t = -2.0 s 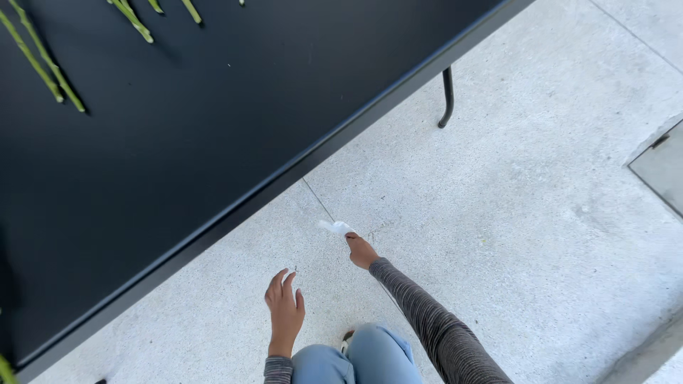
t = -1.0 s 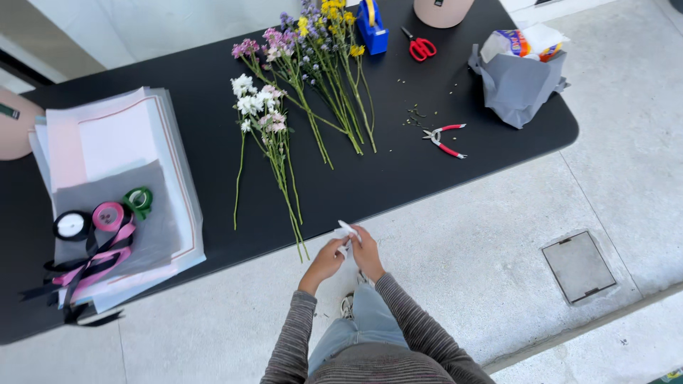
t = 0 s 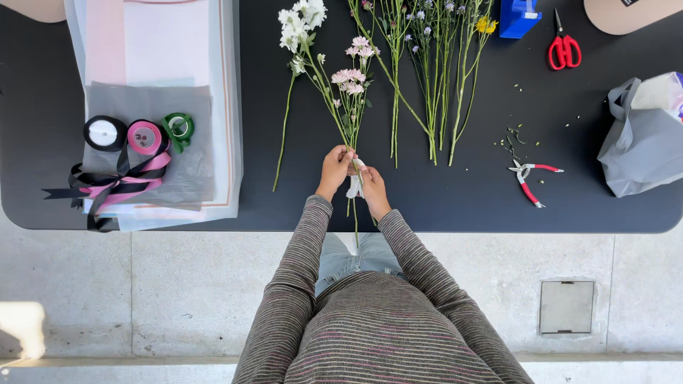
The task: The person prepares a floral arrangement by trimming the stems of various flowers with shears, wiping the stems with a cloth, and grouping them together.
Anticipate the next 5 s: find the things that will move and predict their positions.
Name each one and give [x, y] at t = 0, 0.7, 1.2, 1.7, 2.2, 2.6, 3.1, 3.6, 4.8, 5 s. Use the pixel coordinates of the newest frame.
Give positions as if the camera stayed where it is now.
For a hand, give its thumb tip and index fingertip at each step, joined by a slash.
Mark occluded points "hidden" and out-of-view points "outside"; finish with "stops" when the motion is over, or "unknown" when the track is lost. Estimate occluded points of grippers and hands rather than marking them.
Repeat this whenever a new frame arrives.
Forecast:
white tissue: [355, 181] [348, 180] [358, 186] [367, 191] [372, 160] [346, 178] [345, 186] [351, 171] hidden hidden
large white chrysanthemum stem: [330, 105] [349, 74] [316, 98] [311, 112] stops
large pink chrysanthemum stem: [351, 139] [351, 138] [351, 138] [358, 143] [383, 114] [344, 78] [332, 76] [315, 101] [326, 115] [326, 115]
small pale pink flower stem: [361, 91] [361, 91] [361, 91] [361, 91] [361, 91] [361, 91] [361, 91] [361, 91] [409, 51] [404, 60]
left hand: [354, 154]/[358, 151] [348, 99]/[358, 90] [308, 123]/[317, 120] [340, 150]/[332, 138] [371, 152]/[385, 147] [347, 107]/[357, 106] [338, 102]/[347, 89] [318, 122]/[323, 118] [419, 94]/[428, 96] [419, 92]/[428, 93]
right hand: [365, 164]/[359, 167] [356, 172]/[351, 182] [354, 185]/[364, 185] [362, 185]/[371, 193] [375, 155]/[369, 155] [352, 170]/[345, 181] [347, 179]/[345, 188] [347, 172]/[358, 172] [427, 143]/[415, 159] [436, 163]/[427, 180]

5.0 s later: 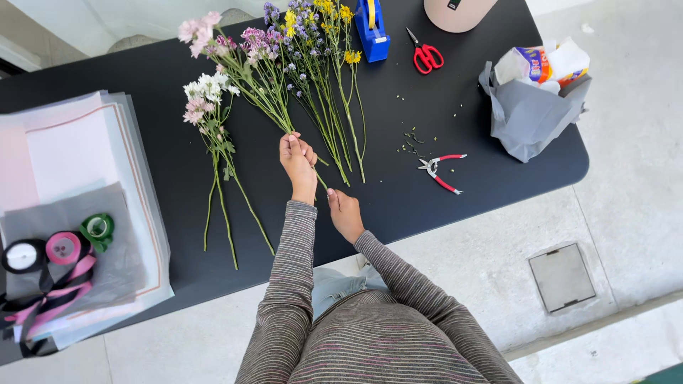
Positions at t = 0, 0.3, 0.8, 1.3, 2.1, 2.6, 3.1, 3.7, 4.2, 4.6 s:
white tissue: hidden hidden [441, 172] [600, 113] [548, 82] hidden hidden hidden hidden hidden
large white chrysanthemum stem: [219, 181] [219, 181] [219, 181] [219, 181] [219, 181] [219, 181] [219, 181] [219, 181] [205, 174] [169, 168]
large pink chrysanthemum stem: [232, 171] [232, 171] [232, 171] [232, 171] [232, 171] [232, 171] [232, 171] [232, 171] [229, 168] [268, 158]
small pale pink flower stem: [277, 112] [270, 136] [273, 173] stops
left hand: [290, 135]/[297, 134] [289, 155]/[295, 152] [310, 152]/[283, 148] [521, 103]/[527, 76] [554, 96]/[555, 89] [436, 174]/[438, 171] [302, 303]/[303, 296] [223, 249]/[220, 244] [225, 235]/[223, 232] [202, 241]/[202, 236]
right hand: [331, 188]/[332, 206] [341, 200]/[346, 217] [440, 175]/[446, 162] [597, 112]/[614, 108] [555, 83]/[549, 93] [474, 157]/[484, 170] [341, 243]/[336, 244] [267, 225]/[266, 224] [256, 225]/[259, 224] [274, 218]/[276, 219]

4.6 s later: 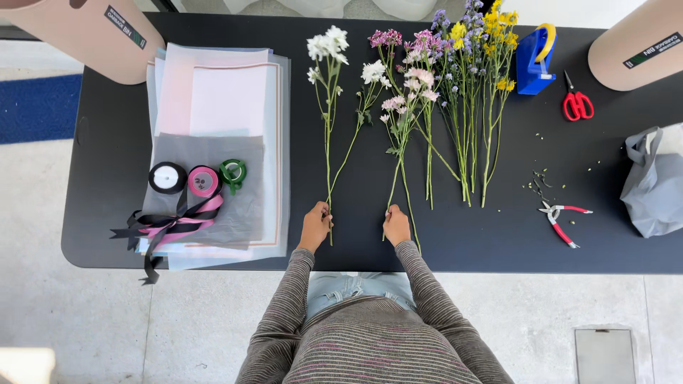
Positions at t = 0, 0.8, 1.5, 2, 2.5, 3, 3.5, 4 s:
large white chrysanthemum stem: [328, 139] [426, 184] [417, 316] [381, 318] [366, 305] [361, 274] [354, 280] [398, 325]
large pink chrysanthemum stem: [401, 155] [401, 171] [401, 171] [401, 171] [401, 171] [400, 173] [462, 217] [429, 374]
left hand: [330, 215]/[330, 210] [382, 266]/[386, 262] [425, 333]/[425, 326] [390, 326]/[383, 329] [361, 297]/[360, 303] [353, 281]/[349, 292] [359, 287]/[355, 288] [418, 347]/[413, 342]
right hand: [389, 213]/[390, 214] [407, 227]/[403, 218] [417, 314]/[415, 302] [391, 290]/[390, 282] [393, 225]/[395, 219] [384, 221]/[386, 211] [405, 281]/[407, 270] [413, 335]/[411, 322]

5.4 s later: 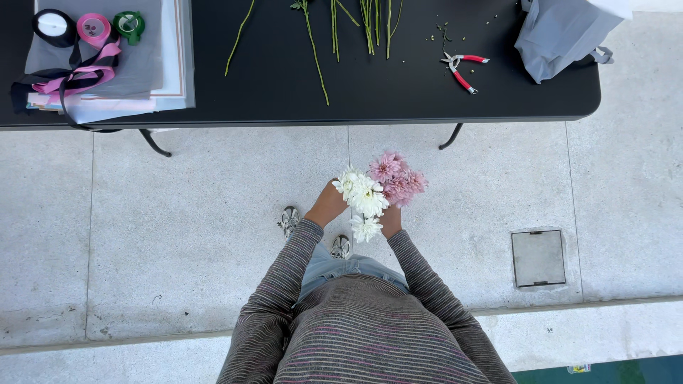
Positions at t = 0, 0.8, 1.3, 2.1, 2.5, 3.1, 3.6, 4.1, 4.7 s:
large white chrysanthemum stem: [362, 201] [343, 202] [287, 168] [257, 134] [258, 102] [217, 93] [226, 136] [277, 189] [319, 201]
large pink chrysanthemum stem: [397, 180] [367, 185] [314, 138] [264, 86] [256, 45] [211, 35] [229, 82] [286, 146] [327, 160]
small white chrysanthemum stem: [241, 27] [241, 27] [241, 27] [241, 27] outside [263, 13] [270, 132] [333, 186] [364, 200]
left hand: [361, 192]/[355, 192] [338, 189]/[332, 196] [293, 166]/[288, 154] [268, 127]/[262, 122] [270, 114]/[264, 114] [245, 116]/[238, 126] [259, 170]/[249, 181] [228, 188]/[214, 199] [276, 214]/[263, 224]
right hand: [403, 196]/[377, 182] [382, 171]/[356, 162] [334, 130]/[340, 116] [279, 47]/[281, 49] [268, 18]/[274, 23] [267, 66]/[267, 64] [274, 166]/[272, 162] [329, 186]/[325, 183] [364, 196]/[362, 196]

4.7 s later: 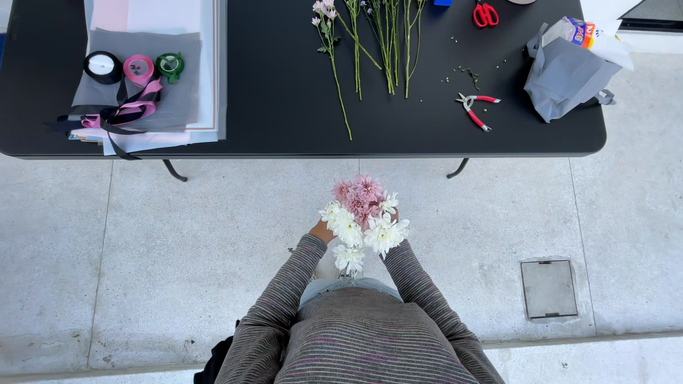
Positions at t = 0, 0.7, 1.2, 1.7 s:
large white chrysanthemum stem: [344, 233] [365, 200] [333, 180] [293, 158]
large pink chrysanthemum stem: [361, 197] [378, 162] [344, 148] [302, 131]
small white chrysanthemum stem: [385, 231] [402, 190] [363, 164] [315, 134]
left hand: [302, 245]/[289, 255] [381, 196]/[368, 204] [342, 183]/[343, 164] [314, 163]/[315, 150]
right hand: [383, 226]/[381, 226] [386, 205]/[388, 209] [355, 166]/[358, 171] [346, 105]/[350, 101]

